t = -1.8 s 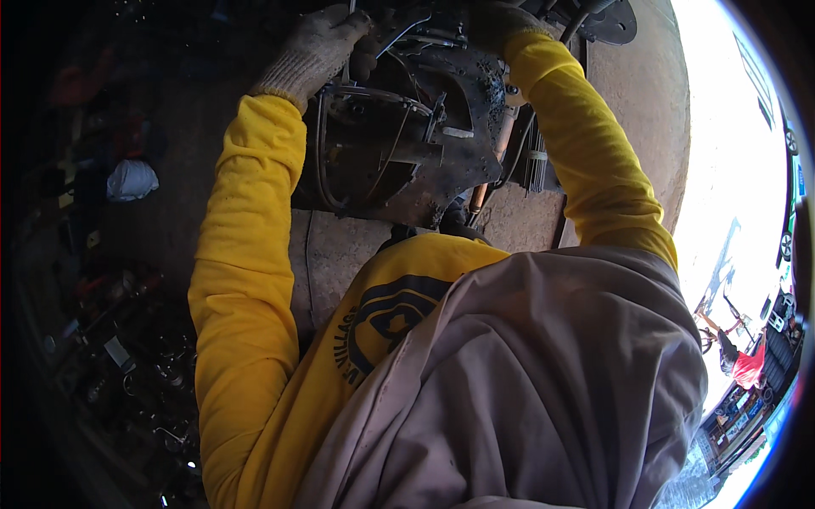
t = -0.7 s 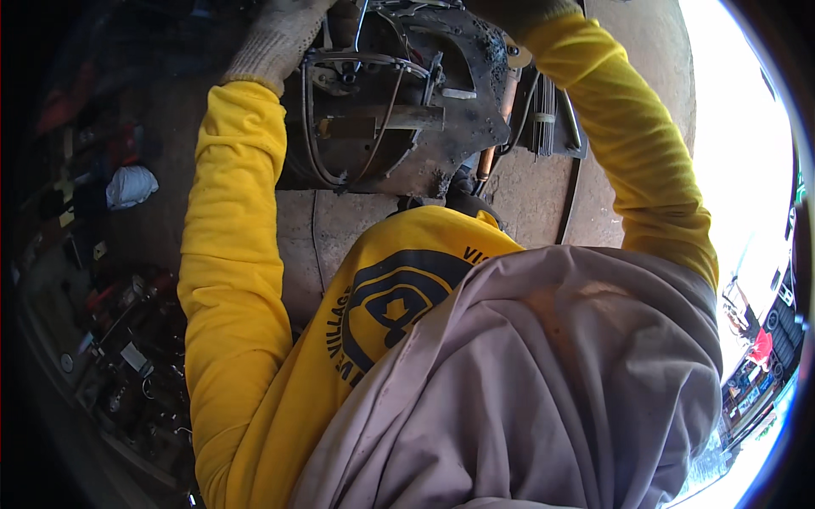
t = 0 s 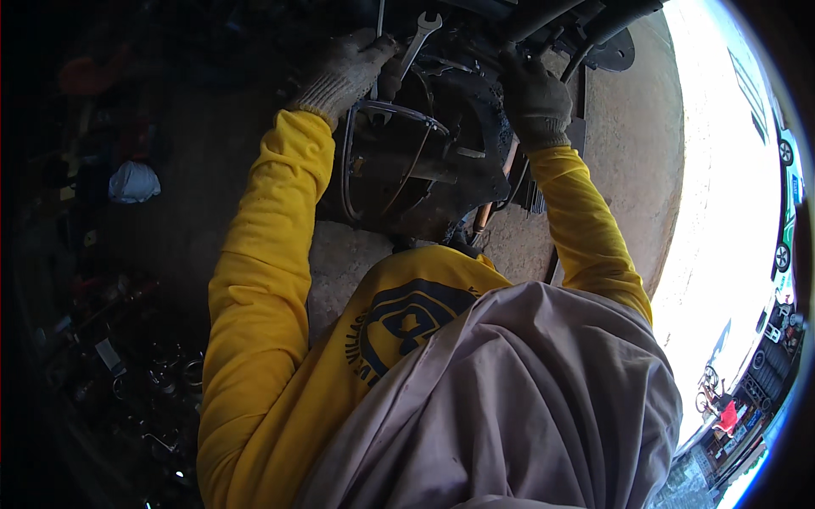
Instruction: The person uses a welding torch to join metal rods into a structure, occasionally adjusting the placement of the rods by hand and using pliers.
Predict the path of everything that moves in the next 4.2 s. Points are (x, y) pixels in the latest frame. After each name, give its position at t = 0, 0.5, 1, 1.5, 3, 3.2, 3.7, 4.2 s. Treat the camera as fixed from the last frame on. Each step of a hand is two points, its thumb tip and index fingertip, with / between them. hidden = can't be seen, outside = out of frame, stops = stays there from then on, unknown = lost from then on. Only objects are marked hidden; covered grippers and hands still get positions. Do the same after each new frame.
short bent metal rod: (378, 38) (390, 32) (392, 33) (404, 30) (393, 38) stops
dark metal lever handle: (507, 53) (503, 26) outside hidden hidden hidden hidden hidden
left hand: (392, 45)/(393, 52) (402, 44)/(399, 59) (401, 45)/(403, 59) (412, 48)/(415, 61) (401, 49)/(404, 57) (399, 52)/(403, 61) (400, 53)/(404, 65) (396, 59)/(400, 67)
right hand: (508, 78)/(500, 52) (518, 60)/(525, 42) outside outside outside outside outside outside

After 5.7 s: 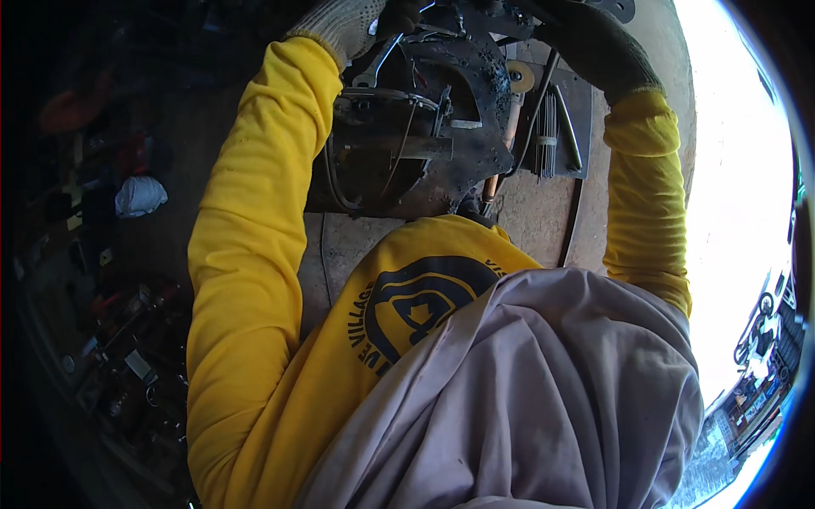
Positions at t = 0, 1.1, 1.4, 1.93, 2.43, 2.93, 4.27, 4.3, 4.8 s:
short bent metal rod: (373, 25) (328, 35) (335, 61) (378, 56) (394, 48) (397, 48) (412, 65) (410, 65) (406, 68)
dark metal lever handle: (535, 10) (521, 52) (516, 54) (514, 54) (515, 59) (518, 52) hidden hidden hidden
right hand: (546, 28)/(532, 4) (540, 79)/(536, 55) (540, 87)/(535, 62) (535, 84)/(530, 63) (535, 85)/(530, 67) (534, 75)/(528, 54) outside outside outside

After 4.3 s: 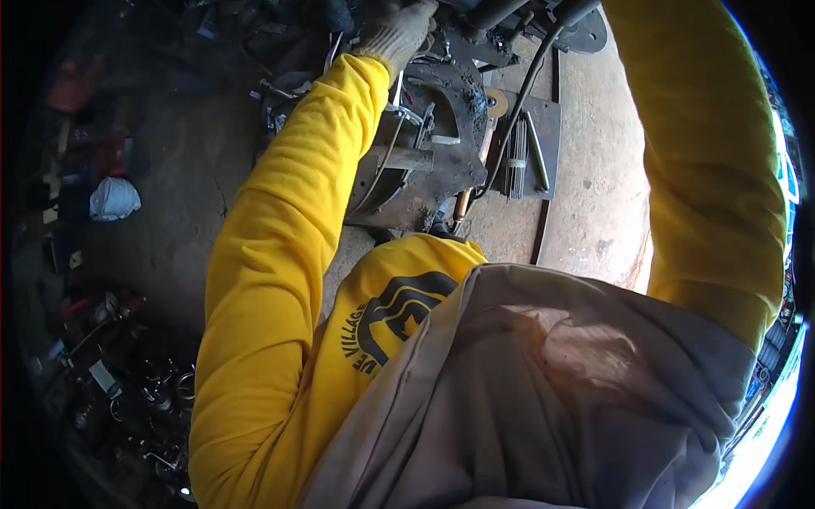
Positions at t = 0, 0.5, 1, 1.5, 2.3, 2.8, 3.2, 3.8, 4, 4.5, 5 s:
short bent metal rod: (399, 84) (395, 86) (397, 88) (314, 50) (302, 68) (307, 68) (317, 68) (326, 71) (321, 69) (321, 75) (317, 75)
left hand: (429, 0)/(427, 10) (424, 1)/(424, 12) outside/(424, 10) outside (265, 6)/(270, 12) (274, 4)/(279, 10) (284, 3)/(288, 8) outside/(307, 6) outside/(307, 7) outside/(308, 3) outside/(307, 5)

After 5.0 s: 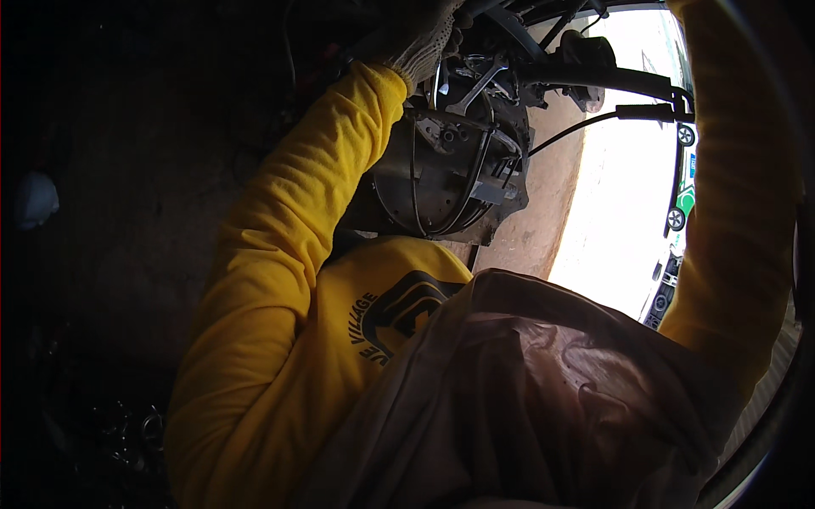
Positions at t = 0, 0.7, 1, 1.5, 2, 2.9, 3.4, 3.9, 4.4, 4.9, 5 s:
short bent metal rod: (436, 81) (435, 81) (438, 77) (436, 77) (435, 76) (372, 72) (325, 73) (397, 48) hidden hidden hidden
dark metal lever handle: hidden hidden hidden hidden hidden hidden (650, 142) (522, 88) hidden hidden hidden
right hand: (631, 19)/outside (632, 28)/outside (634, 30)/outside (636, 39)/(621, 5) (638, 44)/(623, 5) (654, 74)/(642, 29) (660, 188)/(661, 152) (527, 106)/(528, 88) (495, 79)/(491, 69) (497, 140)/(502, 118) (494, 145)/(498, 125)

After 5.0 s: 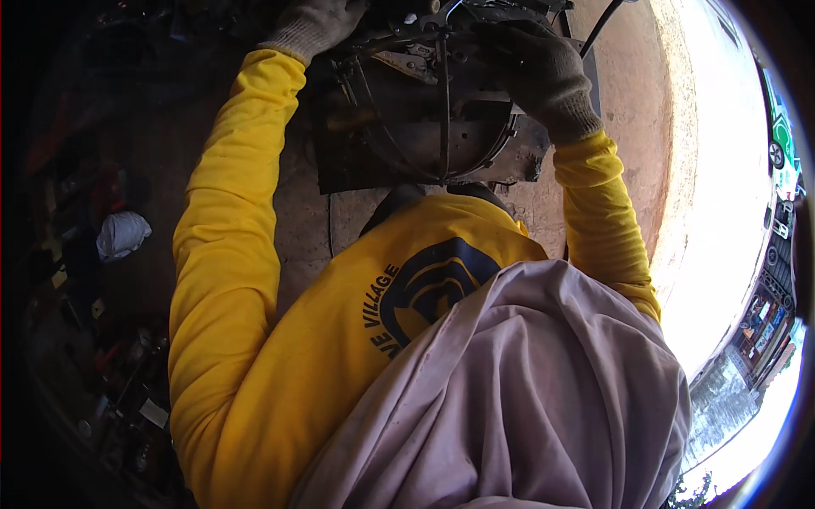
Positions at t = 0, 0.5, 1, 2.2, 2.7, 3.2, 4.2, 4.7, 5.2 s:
short bent metal rod: hidden (390, 54) (399, 45) (427, 36) hidden hidden hidden hidden hidden
left hand: (368, 2)/outside (384, 40)/(392, 21) (385, 43)/(392, 29) (396, 54)/(393, 39) (417, 53)/(406, 40) (406, 44)/(397, 30) (367, 35)/(372, 19) (354, 120)/(329, 84) (403, 156)/(394, 149)
right hand: (481, 55)/(473, 31) (489, 44)/(478, 31) (487, 50)/(476, 32) (522, 86)/(538, 68) (467, 150)/(466, 145) (463, 137)/(459, 139) (452, 144)/(446, 137) (475, 142)/(463, 141) (484, 143)/(471, 142)

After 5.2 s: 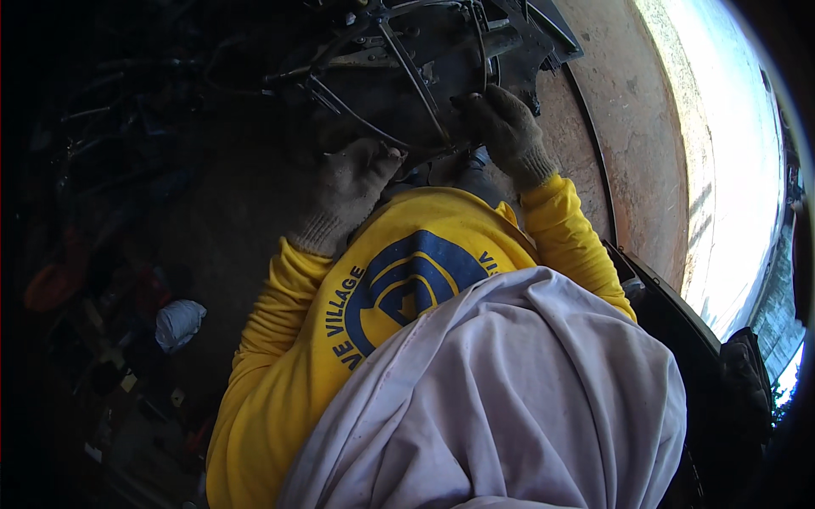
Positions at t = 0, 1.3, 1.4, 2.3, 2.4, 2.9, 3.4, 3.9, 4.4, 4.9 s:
curved metal rod cage frame: (407, 76) (407, 76) (407, 76) (453, 65) (464, 63) (430, 75) (398, 76) (486, 61) (620, 104) (654, 119)
left hand: (393, 148)/(383, 145) (359, 127)/(334, 102) (353, 127)/(331, 91) (359, 124)/(348, 95) (362, 124)/(351, 93) (376, 122)/(357, 97) (346, 159)/(312, 139) (435, 147)/(360, 78) (588, 158)/(559, 82) (642, 165)/(645, 109)
right hand: (470, 100)/(458, 105) (488, 88)/(474, 92) (486, 86)/(474, 92) (518, 67)/(514, 72) (525, 70)/(524, 76) (484, 103)/(487, 108) (479, 98)/(479, 105) (563, 81)/(538, 80) (606, 116)/(580, 111) (614, 123)/(588, 114)

